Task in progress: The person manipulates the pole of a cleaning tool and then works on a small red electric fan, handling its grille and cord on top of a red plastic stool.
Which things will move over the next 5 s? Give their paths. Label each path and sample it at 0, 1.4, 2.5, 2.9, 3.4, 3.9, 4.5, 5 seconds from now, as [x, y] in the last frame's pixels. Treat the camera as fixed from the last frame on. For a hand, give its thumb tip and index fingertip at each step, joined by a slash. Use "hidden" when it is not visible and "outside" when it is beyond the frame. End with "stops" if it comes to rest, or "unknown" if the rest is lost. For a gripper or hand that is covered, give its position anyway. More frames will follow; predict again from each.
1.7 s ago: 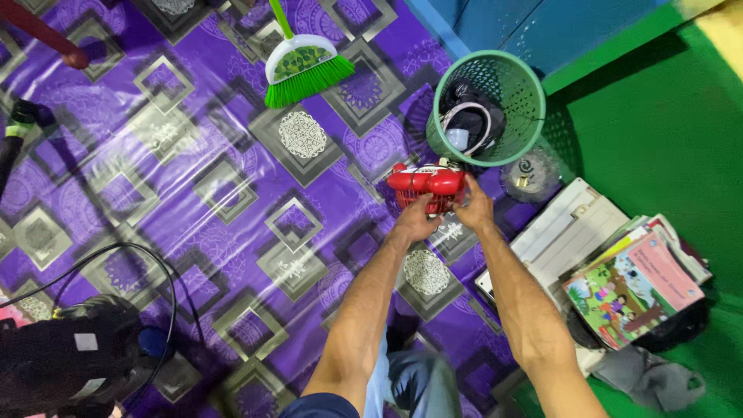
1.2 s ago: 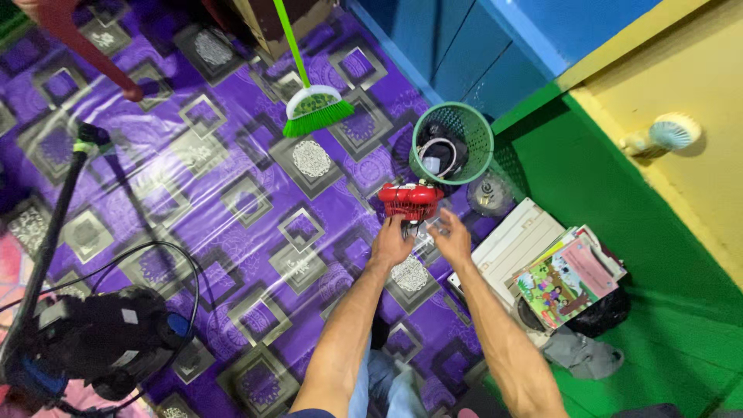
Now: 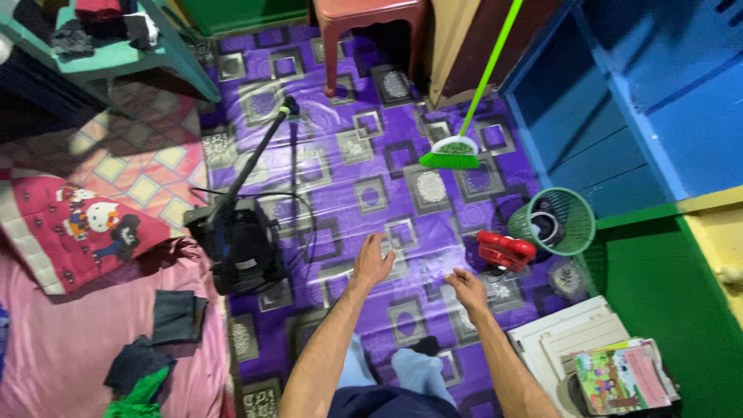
green broom: [489, 70] [489, 70] [489, 70] [489, 70] outside outside [477, 21] [344, 11]
left hand: [392, 252]/[384, 236] [309, 124]/[299, 116] [411, 29]/[407, 21] [447, 19]/[443, 10] outside outside outside outside
right hand: [445, 276]/[451, 269] [372, 149]/[377, 148] [449, 58]/[454, 61] [479, 38]/[484, 43] outside outside [461, 40]/[458, 46] [383, 57]/[388, 54]

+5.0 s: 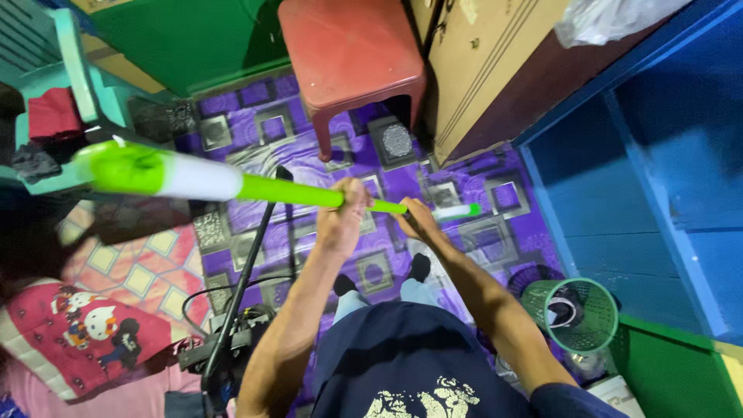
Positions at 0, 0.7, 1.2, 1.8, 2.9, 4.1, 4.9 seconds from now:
green broom: [342, 200] [297, 203] [283, 151] [309, 58] [324, 120] [311, 114] [284, 155]
left hand: [357, 184]/[356, 201] [293, 210]/[268, 222] [266, 126]/[243, 140] outside/[285, 5] [311, 79]/[303, 71] [281, 67]/[283, 62] [213, 101]/[240, 112]
right hand: [393, 215]/[399, 210] [315, 161]/[325, 160] [302, 94]/[319, 94] outside [327, 60]/[336, 59] [311, 61]/[325, 44] [294, 111]/[316, 112]

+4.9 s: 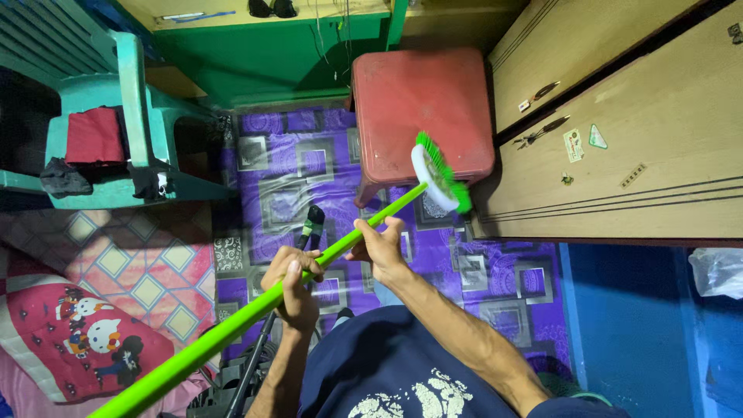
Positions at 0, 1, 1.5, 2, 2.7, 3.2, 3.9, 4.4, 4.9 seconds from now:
green broom: [331, 253] [297, 283] [286, 329] [284, 354] [325, 349] [402, 350] [396, 391] [374, 372] outside
left hand: [295, 266]/[317, 271] [285, 293]/[298, 301] [257, 366]/[271, 372] [252, 390]/[268, 391] [306, 412]/[301, 410] outside/[353, 402] [370, 355]/[380, 363] [378, 361]/[371, 349] outside
right hand: [357, 223]/[376, 221] [321, 230]/[333, 224] [304, 279]/[318, 265] [305, 312]/[316, 303] [354, 295]/[353, 297] [386, 326]/[384, 326] [379, 382]/[374, 374] [378, 390]/[374, 383] outside

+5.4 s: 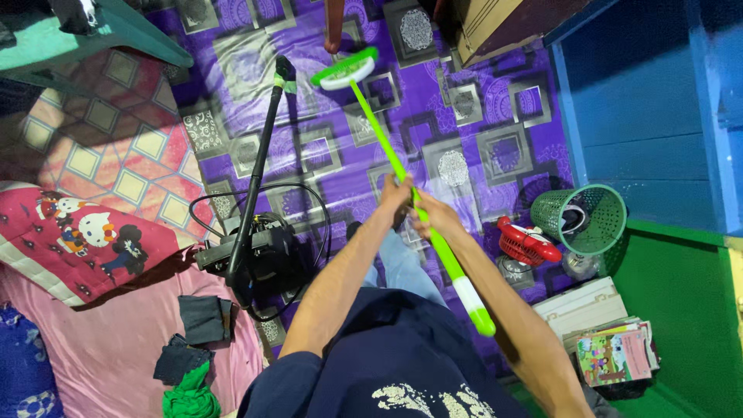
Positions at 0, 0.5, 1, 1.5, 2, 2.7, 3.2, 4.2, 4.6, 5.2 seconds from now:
green broom: [409, 186] [394, 175] [430, 230] [496, 329] [500, 313] [459, 170] [470, 199] [448, 161] [437, 140] [447, 198]
left hand: [409, 180]/[399, 178] [395, 165]/[383, 158] [432, 215]/[412, 204] [505, 316]/[480, 303] [503, 294]/[469, 271] [465, 167]/[456, 155] [476, 197]/[460, 183] [453, 139]/[433, 136] [442, 121]/[432, 125] [453, 186]/[441, 185]
right hand: [418, 203]/[412, 188] [402, 181]/[400, 177] [441, 244]/[435, 242] [518, 372]/[508, 359] [518, 354]/[509, 330] [467, 179]/[463, 177] [480, 213]/[477, 221] [458, 166]/[451, 173] [445, 138]/[440, 149] [457, 208]/[457, 211]

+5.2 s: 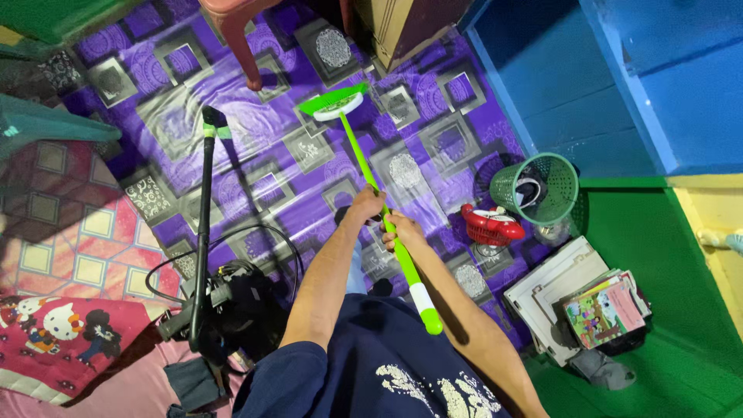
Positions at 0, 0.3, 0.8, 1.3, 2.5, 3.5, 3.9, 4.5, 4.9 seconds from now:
green broom: [381, 207] [413, 260] [470, 359] [395, 307] [354, 310] outside [402, 367] [402, 371] outside
left hand: [385, 192]/[376, 193] [415, 246]/[401, 240] [481, 358]/[445, 327] [402, 291]/[369, 274] [353, 291]/[338, 283] outside/[456, 396] [401, 342]/[388, 329] [402, 355]/[392, 352] outside
right hand: [388, 215]/[389, 218] [421, 278]/[419, 278] [490, 406]/[483, 380] [412, 336]/[407, 313] [361, 332]/[354, 320] outside [409, 381]/[406, 397] [410, 389]/[407, 386] outside

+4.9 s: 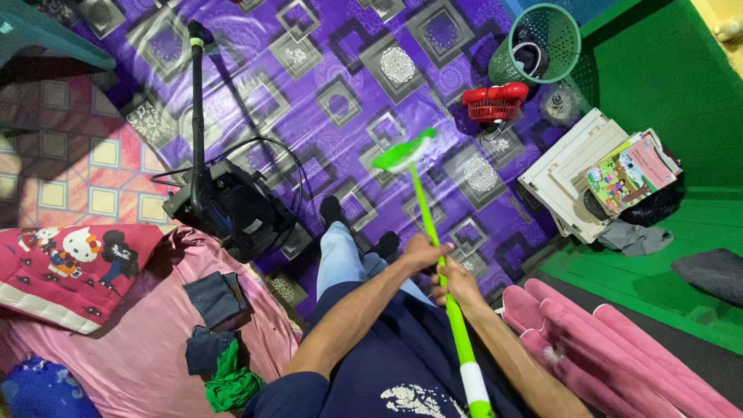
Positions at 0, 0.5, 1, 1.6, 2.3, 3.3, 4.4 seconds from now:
green broom: [441, 261] [452, 248] [364, 195] [378, 244] [497, 304] [409, 278] [501, 310]
left hand: [449, 246]/[434, 250] [465, 232]/[439, 220] [365, 176]/[355, 179] [380, 224]/[371, 227] [500, 286]/[490, 288] [402, 258]/[404, 269] [498, 290]/[492, 296]
right hand: [440, 271]/[435, 262] [460, 263]/[453, 242] [370, 195]/[366, 202] [381, 243]/[377, 244] [500, 310]/[497, 316] [414, 282]/[417, 291] [527, 338]/[509, 317]

